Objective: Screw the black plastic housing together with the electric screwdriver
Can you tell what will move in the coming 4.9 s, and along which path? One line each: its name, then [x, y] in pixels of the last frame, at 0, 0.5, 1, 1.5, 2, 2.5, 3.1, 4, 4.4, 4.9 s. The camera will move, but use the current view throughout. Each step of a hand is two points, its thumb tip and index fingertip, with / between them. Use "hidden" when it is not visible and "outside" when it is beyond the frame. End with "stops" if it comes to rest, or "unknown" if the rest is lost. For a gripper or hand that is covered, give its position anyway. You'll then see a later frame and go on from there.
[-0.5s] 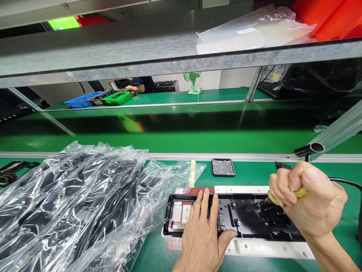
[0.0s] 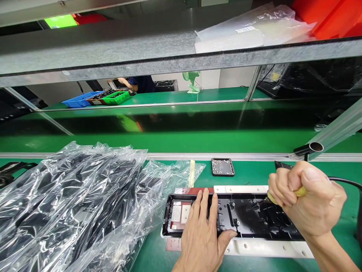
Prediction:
right hand: [299, 165]/[298, 190] [297, 165]/[296, 190] [296, 164]/[295, 190] [296, 164]/[296, 190] [296, 164]/[297, 189] [295, 163]/[294, 189] [291, 162]/[293, 188] [293, 161]/[293, 187] [291, 162]/[294, 187] [295, 163]/[297, 190]

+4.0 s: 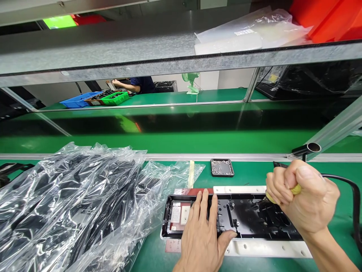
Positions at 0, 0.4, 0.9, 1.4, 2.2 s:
yellow-handled corded electric screwdriver: [284, 192] [285, 191] [288, 193] [294, 196] [278, 209]
right hand: [292, 161]/[292, 187] [289, 162]/[293, 187] [293, 163]/[296, 190] [301, 167]/[296, 192] [293, 171]/[285, 204]

